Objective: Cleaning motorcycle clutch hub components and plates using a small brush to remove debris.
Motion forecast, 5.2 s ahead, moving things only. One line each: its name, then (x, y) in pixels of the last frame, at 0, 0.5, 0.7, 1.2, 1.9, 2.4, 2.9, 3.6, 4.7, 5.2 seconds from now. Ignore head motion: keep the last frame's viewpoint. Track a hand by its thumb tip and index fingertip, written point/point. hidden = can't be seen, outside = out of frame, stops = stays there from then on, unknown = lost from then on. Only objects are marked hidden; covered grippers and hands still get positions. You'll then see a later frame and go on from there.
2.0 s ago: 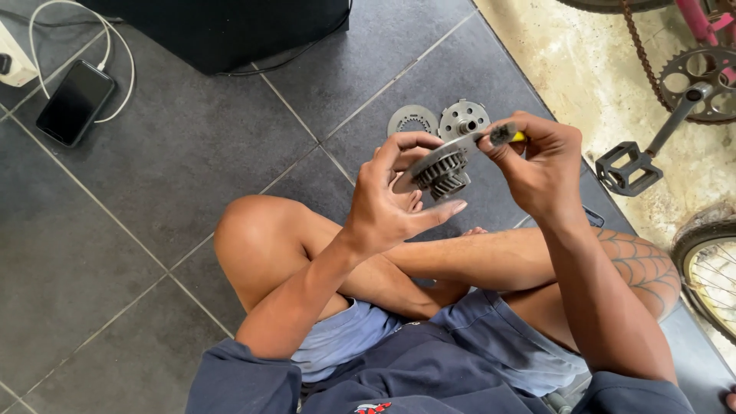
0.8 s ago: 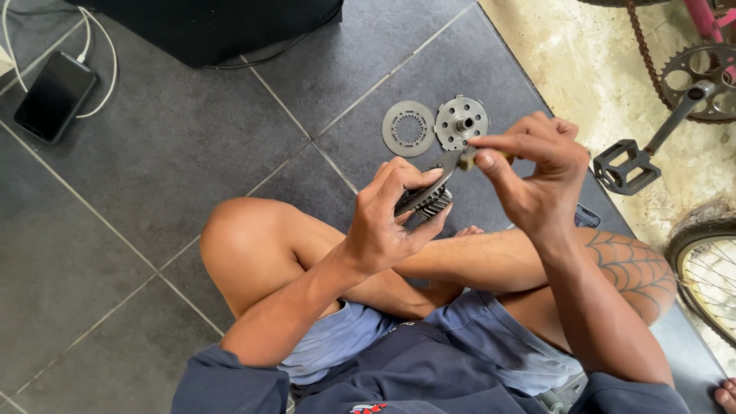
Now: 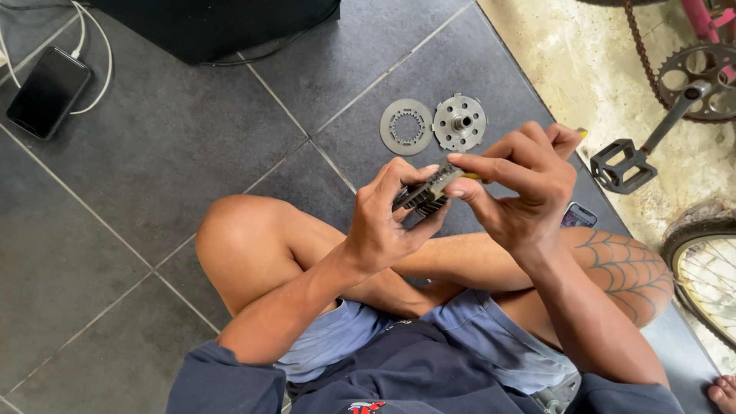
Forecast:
metal clutch hub disc with gears: (423, 193) (421, 180) (423, 175) (385, 158) (419, 181) (422, 181) (419, 177) stops
small yellow-handled brush: (500, 164) (524, 133) (504, 126) (471, 148) (470, 150) (470, 158) (462, 164) (439, 194) (439, 184) (444, 175)
left hand: (445, 201)/(432, 177) (444, 196)/(429, 165) (441, 194)/(428, 164) (418, 183)/(402, 135) (433, 182)/(437, 140) (435, 184)/(438, 145) (428, 177)/(429, 137) (424, 184)/(431, 144) (422, 176)/(432, 142) (429, 178)/(440, 167)
right hand: (441, 177)/(451, 156) (477, 121)/(488, 118) (497, 123)/(476, 123) (457, 145)/(443, 139) (467, 155)/(454, 125) (472, 160)/(456, 135) (457, 178)/(442, 148) (449, 188)/(424, 163) (445, 179)/(424, 151) (443, 180)/(425, 155)

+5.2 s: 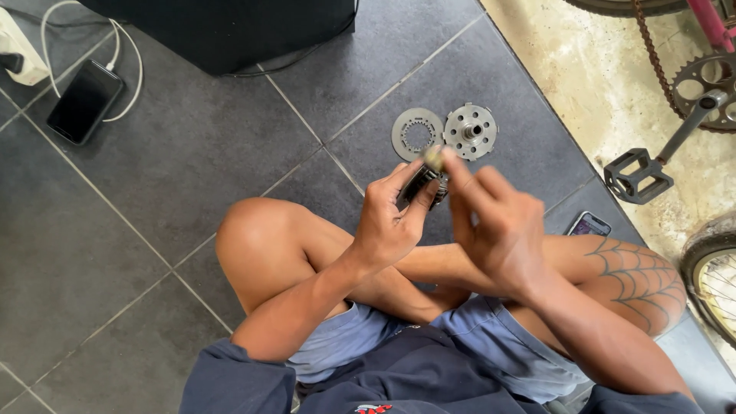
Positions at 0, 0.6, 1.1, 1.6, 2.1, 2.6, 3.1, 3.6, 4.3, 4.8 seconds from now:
metal clutch hub disc with gears: (422, 185) (438, 178) (408, 144) (391, 142) (397, 146) (398, 150) (399, 154) (401, 157) (420, 181) (420, 149)
small yellow-handled brush: (452, 181) (467, 189) (449, 211) (453, 196) (470, 193) (470, 175) (488, 188) (522, 160) (593, 195) (501, 187)
left hand: (436, 183)/(447, 173) (351, 159)/(442, 168) (293, 158)/(408, 130) (303, 152)/(389, 128) (325, 152)/(394, 134) (339, 150)/(380, 131) (346, 151)/(390, 139) (345, 153)/(389, 136) (351, 177)/(408, 154) (364, 146)/(409, 126)
right hand: (451, 186)/(433, 161) (451, 187)/(428, 161) (438, 208)/(415, 187) (442, 194)/(414, 174) (454, 186)/(426, 174) (469, 175)/(447, 156) (463, 178)/(441, 170) (500, 154)/(486, 141) (564, 203)/(565, 175) (469, 187)/(463, 174)

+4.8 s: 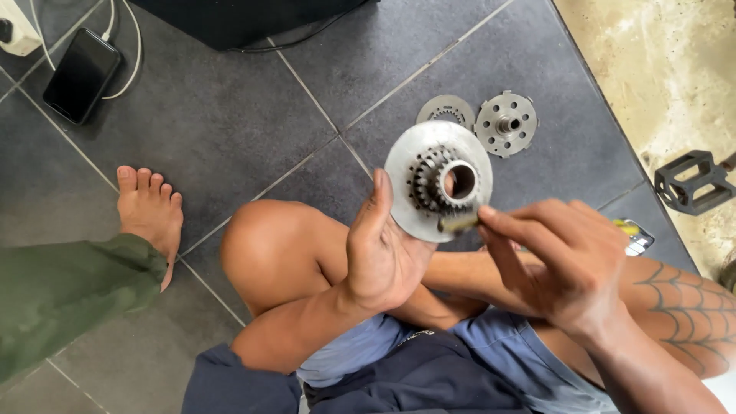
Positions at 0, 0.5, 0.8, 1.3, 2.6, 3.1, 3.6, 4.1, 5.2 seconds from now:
metal clutch hub disc with gears: (439, 181) (420, 171) (426, 185) (534, 249) (489, 167) (491, 167) (486, 169) (491, 179) (542, 182)
small yellow-handled brush: (529, 227) (536, 198) (570, 190) (727, 302) (505, 198) (505, 197) (500, 199) (508, 207) (645, 175)
left hand: (377, 174)/(429, 153) (371, 163)/(420, 163) (377, 172)/(426, 174) (509, 230)/(538, 210) (491, 160)/(485, 157) (485, 161)/(481, 162) (479, 162)/(475, 164) (495, 173)/(488, 169) (551, 214)/(566, 169)
right hand: (492, 220)/(487, 210) (492, 187)/(489, 189) (538, 183)/(536, 177) (703, 302)/(703, 275) (616, 261)/(646, 253) (609, 264)/(641, 261) (616, 256)/(637, 255) (574, 231)/(589, 212) (646, 182)/(649, 187)

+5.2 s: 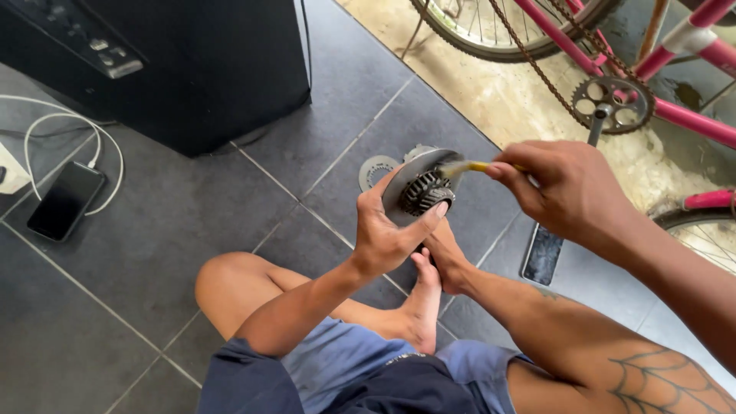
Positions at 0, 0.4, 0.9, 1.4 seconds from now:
metal clutch hub disc with gears: (423, 190) (406, 183) (394, 185) (401, 197)
small yellow-handled brush: (492, 168) (466, 164) (458, 160) (464, 181)
left hand: (439, 211)/(435, 176) (422, 212)/(419, 158) (413, 212)/(407, 159) (417, 219)/(418, 167)
right hand: (494, 173)/(499, 176) (466, 170)/(474, 175) (449, 169)/(456, 168) (456, 187)/(464, 185)

